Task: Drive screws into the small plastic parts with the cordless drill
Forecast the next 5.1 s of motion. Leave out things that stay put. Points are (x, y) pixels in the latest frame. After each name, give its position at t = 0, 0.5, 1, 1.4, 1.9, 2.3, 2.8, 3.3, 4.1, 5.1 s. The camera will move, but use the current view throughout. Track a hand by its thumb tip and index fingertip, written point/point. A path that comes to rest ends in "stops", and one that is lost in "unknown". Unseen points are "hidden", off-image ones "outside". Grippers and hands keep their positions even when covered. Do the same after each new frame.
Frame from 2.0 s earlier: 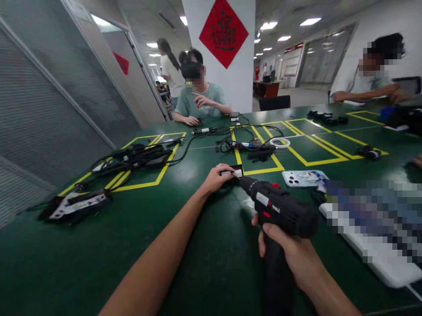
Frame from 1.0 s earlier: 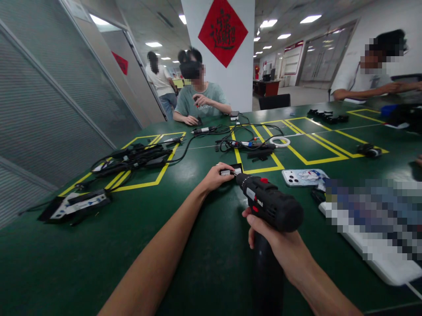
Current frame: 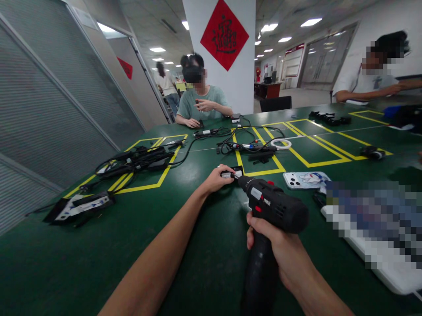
black cordless drill: (268, 220) (268, 219) (265, 214) (262, 219) (261, 218) (265, 221) (261, 227) stops
right hand: (249, 216)/(247, 218) (250, 214)/(244, 215) (250, 205)/(241, 207) (249, 211)/(236, 211) (246, 210)/(239, 216) (252, 217)/(245, 222) (248, 226)/(243, 225) (247, 223)/(243, 225) stops

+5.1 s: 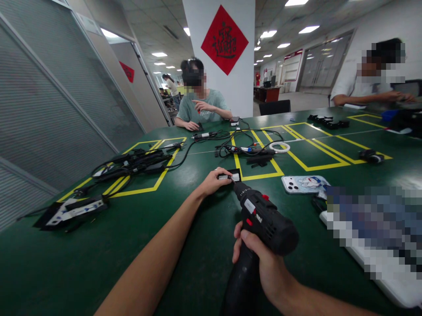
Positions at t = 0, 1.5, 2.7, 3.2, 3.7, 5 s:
black cordless drill: (256, 234) (258, 232) (267, 210) (266, 202) (256, 190) (261, 193)
small black plastic part with white label: (229, 176) (230, 176) (225, 173) (225, 171) (222, 167) (223, 167)
left hand: (231, 181)/(233, 176) (231, 181)/(233, 176) (227, 177)/(228, 172) (227, 175)/(228, 170) (226, 169)/(226, 164) (225, 171)/(227, 166)
right hand: (243, 229)/(239, 233) (245, 227)/(239, 231) (259, 210)/(251, 215) (256, 206)/(250, 206) (244, 194)/(242, 196) (248, 198)/(246, 198)

